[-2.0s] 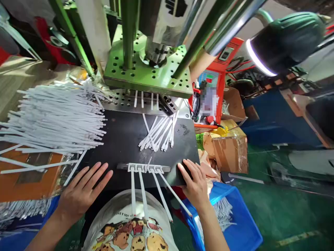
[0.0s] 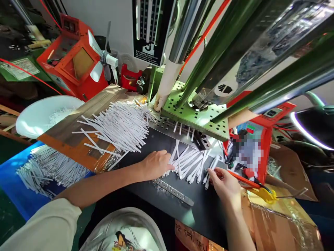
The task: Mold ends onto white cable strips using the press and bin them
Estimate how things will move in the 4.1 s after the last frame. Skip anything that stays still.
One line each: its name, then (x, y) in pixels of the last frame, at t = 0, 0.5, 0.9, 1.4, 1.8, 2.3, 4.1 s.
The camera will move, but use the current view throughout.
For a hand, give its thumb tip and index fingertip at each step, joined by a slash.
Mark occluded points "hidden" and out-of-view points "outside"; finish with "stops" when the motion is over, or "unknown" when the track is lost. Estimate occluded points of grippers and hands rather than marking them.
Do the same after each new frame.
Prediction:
white cable strip: hidden hidden (134, 166) (167, 215) (167, 200) stops
white cable strip: hidden (150, 120) (208, 183) (188, 210) (193, 210) stops
white cable strip: hidden hidden hidden hidden hidden (155, 133) (159, 191)
white cable strip: hidden hidden hidden hidden hidden (124, 144) (154, 186)
left hand: (171, 166)/(166, 165) (145, 148)/(148, 149) (155, 168)/(159, 166) (169, 186)/(169, 188) (134, 163)/(139, 162) (126, 143)/(129, 144) (183, 113)/(187, 109)
right hand: (211, 167)/(213, 173) (148, 130)/(146, 128) (185, 184)/(181, 185) (179, 197)/(174, 193) (170, 164)/(163, 161) (170, 151)/(167, 152) unknown

